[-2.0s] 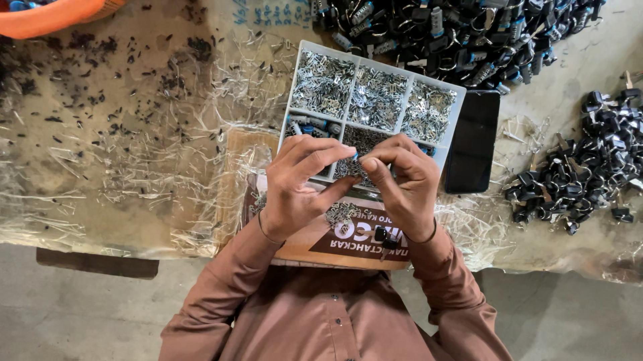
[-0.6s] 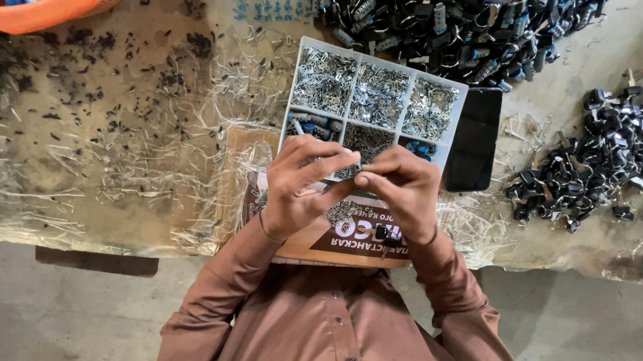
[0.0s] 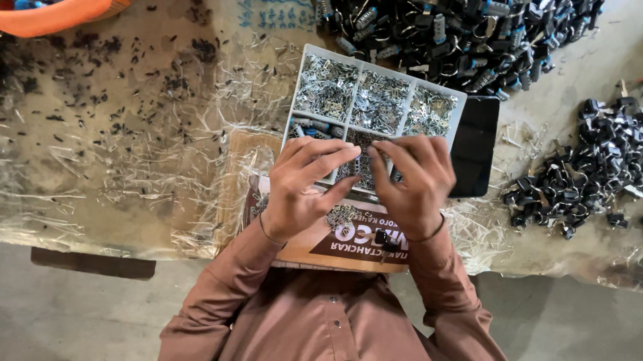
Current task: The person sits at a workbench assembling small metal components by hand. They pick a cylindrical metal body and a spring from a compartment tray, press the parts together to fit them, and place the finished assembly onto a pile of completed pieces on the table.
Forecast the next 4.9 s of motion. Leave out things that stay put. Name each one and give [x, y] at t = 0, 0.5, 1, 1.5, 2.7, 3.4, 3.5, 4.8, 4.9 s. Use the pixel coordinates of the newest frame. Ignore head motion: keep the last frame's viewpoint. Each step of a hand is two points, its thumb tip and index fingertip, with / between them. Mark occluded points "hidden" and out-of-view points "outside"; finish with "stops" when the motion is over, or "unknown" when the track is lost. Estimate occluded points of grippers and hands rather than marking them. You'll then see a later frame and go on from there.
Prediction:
grey lock cylinder with blue cap: [358, 163] [357, 166] [358, 174] [356, 167] [354, 172] [357, 173] [357, 173] [355, 178] [362, 180]
left hand: [354, 178]/[353, 150] [351, 178]/[357, 151] [355, 181]/[363, 157] [355, 180]/[356, 152] [349, 182]/[359, 156] [352, 180]/[362, 158] [351, 180]/[362, 158] [353, 180]/[363, 161] [358, 191]/[360, 169]
right hand: [366, 145]/[376, 141] [360, 168]/[366, 160] [365, 166]/[371, 159] [376, 155]/[380, 152] [358, 173]/[363, 164] [360, 176]/[363, 170] [360, 177]/[364, 169] [360, 180]/[367, 176] [357, 187]/[370, 180]

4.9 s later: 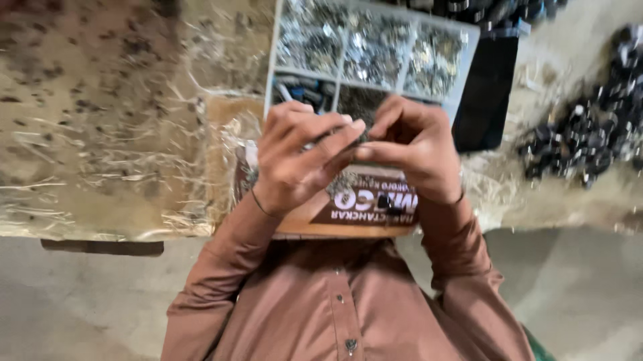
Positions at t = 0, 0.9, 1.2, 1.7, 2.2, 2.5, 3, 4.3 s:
grey lock cylinder with blue cap: [361, 138] [184, 246] [228, 243] [273, 249] [328, 269] [329, 277] [334, 275] [326, 272]
left hand: [357, 152]/[357, 126] [205, 254]/[162, 235] [241, 252]/[217, 231] [281, 257]/[265, 238] [321, 279]/[325, 257] [328, 285]/[326, 265] [329, 281]/[335, 262] [325, 282]/[325, 263]
right hand: [357, 147]/[370, 138] [258, 236]/[266, 188] [285, 245]/[296, 210] [300, 244]/[310, 211] [349, 260]/[358, 261] [334, 270]/[342, 272] [342, 271]/[343, 265] [351, 255]/[351, 248]

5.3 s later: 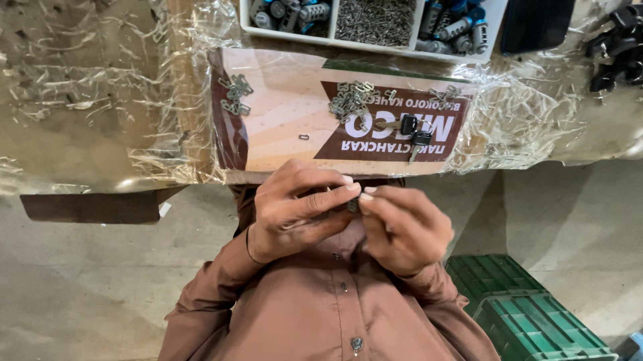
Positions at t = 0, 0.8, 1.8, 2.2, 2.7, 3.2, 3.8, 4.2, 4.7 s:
grey lock cylinder with blue cap: [354, 204] [367, 204] [377, 215] [377, 215] [266, 196] [332, 200] [327, 200] [233, 195] [258, 190]
left hand: [350, 213]/[354, 187] [368, 219]/[366, 190] [372, 224]/[381, 199] [370, 220]/[379, 199] [279, 214]/[253, 183] [332, 213]/[329, 185] [327, 207]/[324, 184] [253, 214]/[217, 181] [270, 205]/[244, 178]
right hand: [366, 197]/[370, 192] [408, 166]/[451, 116] [384, 205]/[393, 208] [387, 216]/[391, 193] [309, 175]/[311, 144] [362, 198]/[366, 198] [352, 196]/[355, 185] [273, 144]/[268, 118] [321, 175]/[310, 166]

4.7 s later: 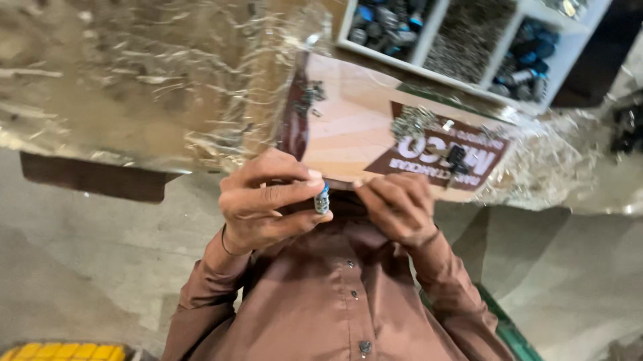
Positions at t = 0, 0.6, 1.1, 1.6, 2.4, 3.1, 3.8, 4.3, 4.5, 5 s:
grey lock cylinder with blue cap: [321, 199] [380, 215] [391, 226] [400, 235] [408, 220] [417, 236] [383, 193] [362, 166] stops
pair of black-headed keys: [457, 161] [457, 161] [457, 161] [457, 161] [457, 161] [457, 161] [457, 161] [462, 178] [463, 232] [425, 225]
left hand: [326, 214]/[316, 186] [376, 228]/[382, 199] [385, 235]/[394, 211] [391, 242]/[406, 221] [402, 232]/[414, 208] [409, 246]/[423, 220] [384, 227]/[406, 215] [352, 173]/[371, 161] [351, 174]/[371, 159] [358, 170]/[367, 165]
right hand: [363, 190]/[358, 181] [405, 224]/[410, 219] [397, 230]/[405, 230] [407, 239]/[411, 221] [447, 205]/[458, 205] [425, 235]/[450, 244] [409, 230]/[414, 220] [450, 177]/[461, 171] [472, 233]/[475, 216] [433, 236]/[428, 210]

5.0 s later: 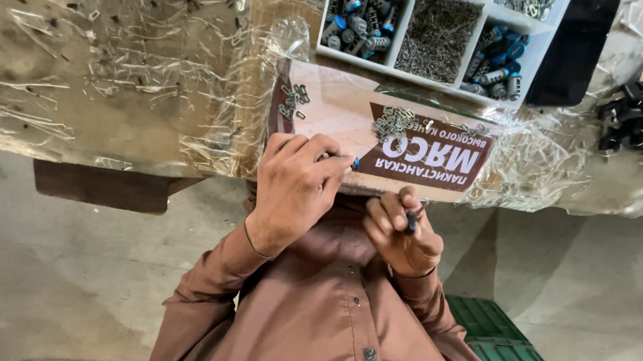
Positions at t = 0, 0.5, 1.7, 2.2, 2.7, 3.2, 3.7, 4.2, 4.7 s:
grey lock cylinder with blue cap: [347, 161] [345, 161] [346, 158] [346, 159] [345, 161] [345, 159] [345, 154] [359, 178] [368, 194]
pair of black-headed keys: [410, 222] [371, 188] [357, 178] [351, 176] [348, 175] [348, 176] [418, 206] [401, 187] [385, 193]
left hand: [342, 169]/[350, 163] [334, 173]/[349, 158] [339, 169]/[345, 155] [332, 176]/[345, 154] [336, 175]/[345, 158] [336, 177]/[344, 155] [338, 166]/[344, 147] [354, 185]/[359, 165] [362, 200]/[366, 187]
right hand: [418, 232]/[412, 208] [365, 191]/[376, 185] [358, 177]/[367, 178] [357, 178]/[359, 175] [355, 180]/[354, 174] [357, 178]/[355, 173] [395, 202]/[402, 187] [398, 188]/[410, 184] [379, 196]/[386, 186]

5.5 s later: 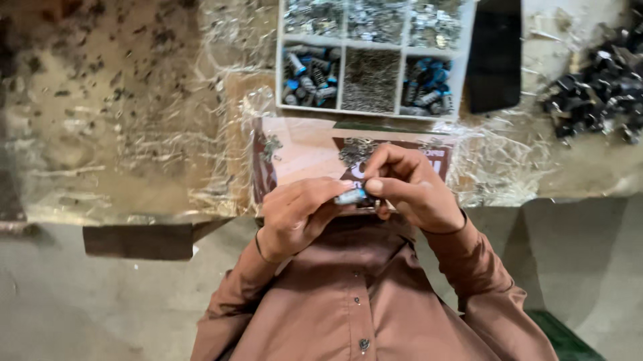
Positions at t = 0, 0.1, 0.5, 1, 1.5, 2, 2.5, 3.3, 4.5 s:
grey lock cylinder with blue cap: [351, 197] [353, 198] [350, 198] [358, 209] [339, 193] [352, 211] [352, 208] [342, 201] [326, 202]
pair of black-headed keys: [374, 199] [372, 201] [375, 192] [367, 208] [413, 185] [405, 174] stops
left hand: [345, 204]/[341, 188] [343, 199]/[345, 186] [347, 204]/[346, 190] [352, 216]/[354, 201] [339, 201]/[336, 184] [349, 220]/[350, 194] [348, 216]/[348, 192] [335, 207]/[337, 189] [324, 207]/[318, 195]
right hand: [372, 183]/[372, 179] [373, 183]/[371, 180] [372, 197]/[374, 186] [369, 217]/[377, 204] [403, 177]/[410, 170] [360, 219]/[361, 206] [380, 205]/[388, 199] [360, 232]/[359, 219] [365, 212]/[364, 207]

